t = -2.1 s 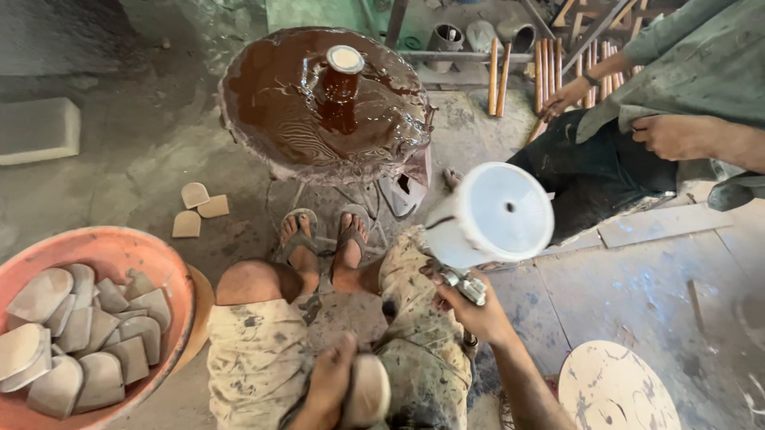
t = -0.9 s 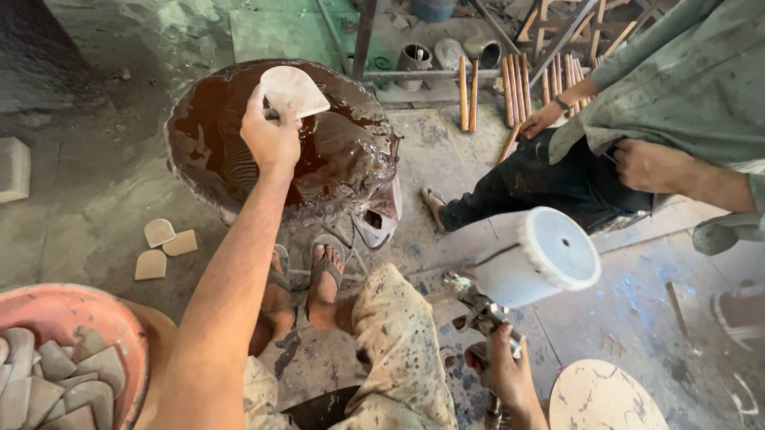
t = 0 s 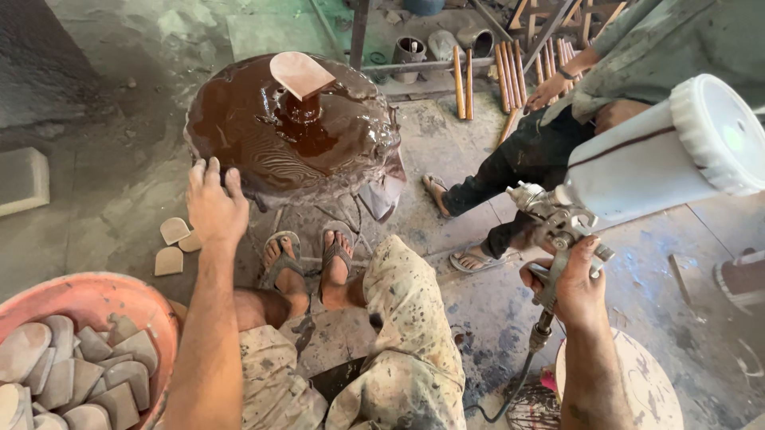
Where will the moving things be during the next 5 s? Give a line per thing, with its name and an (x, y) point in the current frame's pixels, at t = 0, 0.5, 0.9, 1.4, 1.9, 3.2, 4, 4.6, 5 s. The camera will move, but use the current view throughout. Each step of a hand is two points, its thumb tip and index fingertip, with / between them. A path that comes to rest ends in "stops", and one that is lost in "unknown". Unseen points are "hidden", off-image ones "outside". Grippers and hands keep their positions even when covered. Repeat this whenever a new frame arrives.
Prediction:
spray gun with white cup: (586, 197) (546, 231) (532, 251) (374, 155) (161, 110) (133, 116) (131, 113) (509, 144) (604, 175)
round paint-covered turntable: (293, 129) (280, 121) (247, 98) (247, 98) (247, 98) (247, 98) (247, 98) (283, 124) (295, 129)
left hand: (233, 173)/(213, 160) (363, 234)/(344, 190) (413, 257)/(407, 223) (290, 189)/(279, 167) (153, 150)/(171, 143) (137, 153)/(149, 156) (156, 173)/(180, 169) (251, 187)/(227, 172) (291, 209)/(255, 186)
right hand: (595, 235)/(534, 235) (579, 278)/(483, 265) (596, 334)/(500, 279) (419, 195)/(386, 229) (169, 124)/(189, 164) (147, 124)/(165, 162) (145, 123)/(174, 167) (520, 190)/(480, 200) (627, 220)/(562, 241)

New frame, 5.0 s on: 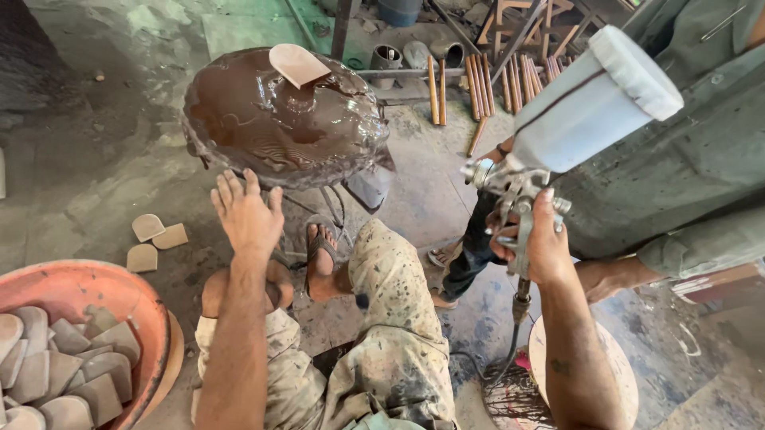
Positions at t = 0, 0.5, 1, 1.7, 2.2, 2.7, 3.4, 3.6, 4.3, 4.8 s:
spray gun with white cup: (535, 158) (538, 142) (532, 146) (541, 156) (536, 148) (533, 111) (464, 136) (429, 175) (436, 174) (435, 190)
left hand: (278, 191)/(245, 169) (342, 207)/(316, 177) (318, 198)/(265, 170) (318, 200)/(283, 161) (332, 214)/(338, 174) (359, 194)/(370, 160) (508, 242)/(517, 218) (523, 212)/(533, 187) (185, 299)/(177, 293) (49, 310)/outside
right hand: (552, 191)/(507, 212) (553, 177)/(506, 188) (557, 180)/(508, 202) (569, 191)/(518, 213) (563, 184)/(519, 211) (552, 148)/(510, 177) (480, 168)/(450, 186) (443, 207)/(428, 226) (445, 191)/(418, 199) (433, 204)/(412, 220)

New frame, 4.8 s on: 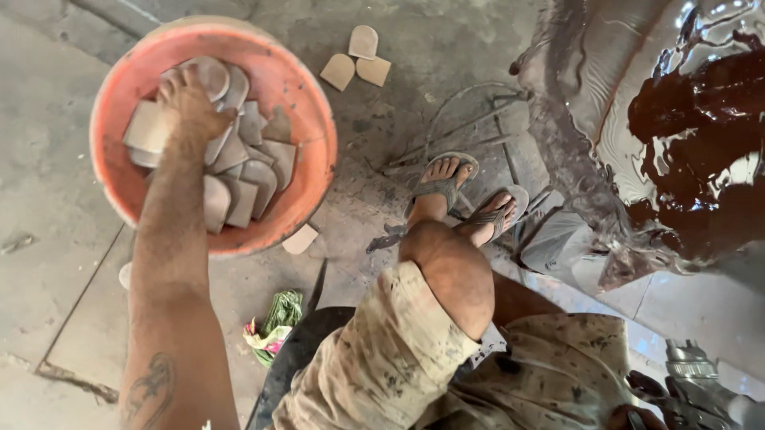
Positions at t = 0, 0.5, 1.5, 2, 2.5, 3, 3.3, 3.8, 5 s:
spray gun with white cup: (717, 400) (724, 423) (690, 415) (687, 428) (691, 425) outside outside outside outside
round paint-covered turntable: (675, 125) (675, 125) (675, 125) (675, 125) (675, 125) (675, 125) (662, 134) (685, 149) (670, 138)
arch-shaped wooden piece: hidden hidden (660, 221) hidden outside hidden hidden hidden hidden
arch-shaped wooden piece: (203, 79) (225, 82) outside outside outside (527, 149) (516, 203) (579, 350) outside
left hand: (238, 115)/(184, 62) (260, 106)/(204, 60) outside outside outside (580, 148)/(551, 78) (549, 201)/(543, 123) (578, 330)/(581, 234) (592, 399)/(647, 312)
right hand: (698, 423)/(625, 366) outside/(620, 381) outside outside outside/(622, 425) outside outside outside outside

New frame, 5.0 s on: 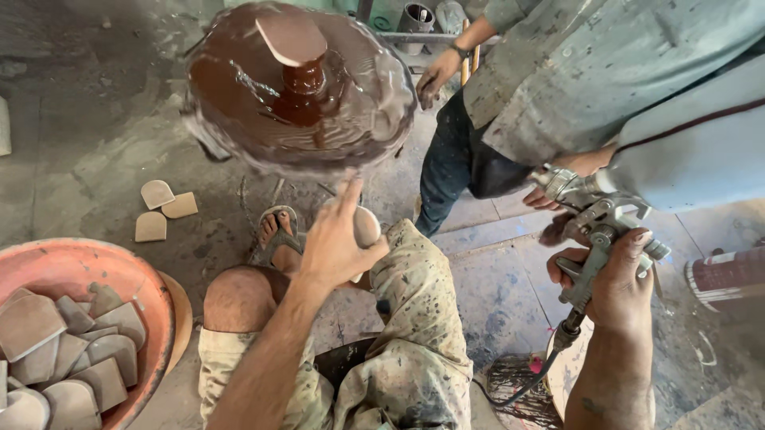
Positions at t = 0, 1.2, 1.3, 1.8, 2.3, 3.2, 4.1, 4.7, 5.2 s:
spray gun with white cup: (622, 182) (608, 179) (617, 161) (594, 123) (458, 217) (452, 239) (477, 241) (610, 225) (615, 216)
round paint-covered turntable: (301, 93) (301, 109) (301, 105) (313, 107) (313, 107) (313, 107) (313, 107) (313, 122) (315, 108)
arch-shaped wooden piece: (362, 233) (403, 230) (397, 233) (244, 190) (254, 150) (252, 97) (351, 73) stops
left hand: (379, 240)/(347, 172) (421, 243)/(401, 183) (417, 238)/(394, 185) (230, 176)/(230, 168) (262, 186)/(199, 156) (210, 139)/(177, 123) (231, 71)/(210, 73) (229, 136)/(219, 124) (300, 179)/(271, 164)
right hand: (650, 232)/(572, 238) (654, 229)/(567, 238) (652, 216)/(573, 225) (619, 177)/(542, 198) (471, 251)/(456, 276) (462, 267)/(447, 285) (492, 271)/(471, 286) (650, 271)/(571, 265) (642, 264)/(572, 252)

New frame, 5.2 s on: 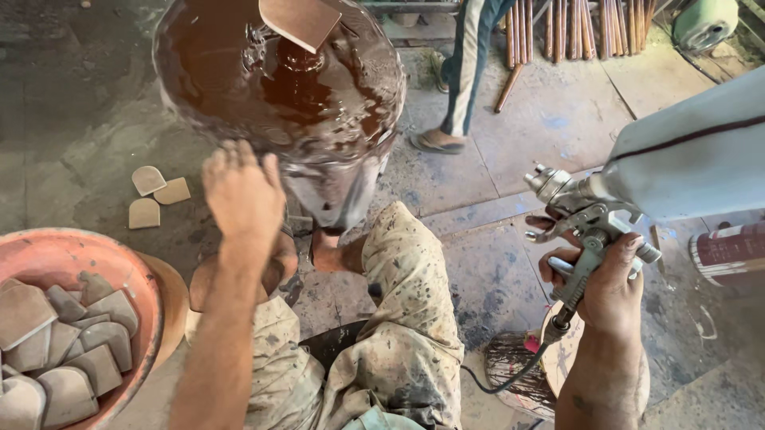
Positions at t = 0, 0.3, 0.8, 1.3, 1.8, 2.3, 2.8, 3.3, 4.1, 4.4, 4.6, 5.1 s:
spray gun with white cup: (616, 185) (611, 180) (607, 156) (614, 132) (573, 153) (599, 85) (575, 54) (473, 185) (476, 186) (442, 185) (441, 196) (442, 196)
round paint-covered turntable: (280, 74) (276, 64) (272, 68) (267, 64) (266, 73) (260, 78) (268, 62) stops
arch-shaped wooden piece: hidden hidden hidden hidden hidden hidden hidden hidden outside outside outside (24, 275)
left hand: (272, 155)/(240, 140) (349, 186)/(332, 156) (333, 190)/(281, 141) (344, 193)/(303, 131) (332, 208)/(291, 151) (363, 206)/(354, 153) (375, 201)/(357, 140) (111, 297)/(82, 296) outside (3, 270)/outside (15, 256)/outside (62, 270)/outside
right hand: (643, 238)/(567, 227) (646, 236)/(567, 230) (642, 207)/(563, 212) (655, 191)/(571, 171) (621, 222)/(532, 217) (660, 147)/(571, 163) (609, 126)/(546, 120) (484, 208)/(471, 208) (498, 208)/(462, 215) (443, 164)/(410, 179) outside/(309, 14) (433, 170)/(419, 182)

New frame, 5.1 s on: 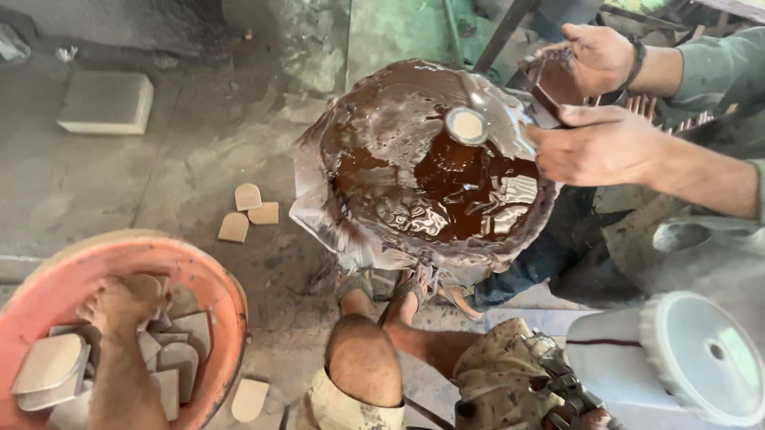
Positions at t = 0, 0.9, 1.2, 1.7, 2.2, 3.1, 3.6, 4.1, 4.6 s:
spray gun with white cup: (586, 358) (573, 375) (574, 373) (648, 384) outside outside outside outside outside
arch-shaped wooden piece: hidden (477, 140) (479, 142) (513, 149) stops
arch-shaped wooden piece: (141, 293) (452, 118) (468, 123) (489, 264) (463, 334) (368, 269) (470, 342) (414, 304) (446, 328)
left hand: (172, 296)/(95, 264) (452, 163)/(453, 85) (468, 161)/(463, 98) (495, 288)/(498, 214) (465, 356)/(473, 296) (392, 287)/(355, 208) (474, 380)/(469, 288) (425, 330)/(415, 244) (448, 362)/(450, 269)
right hand: (582, 328)/(554, 327) (587, 418)/outside (586, 416)/(553, 428) outside outside outside outside outside outside

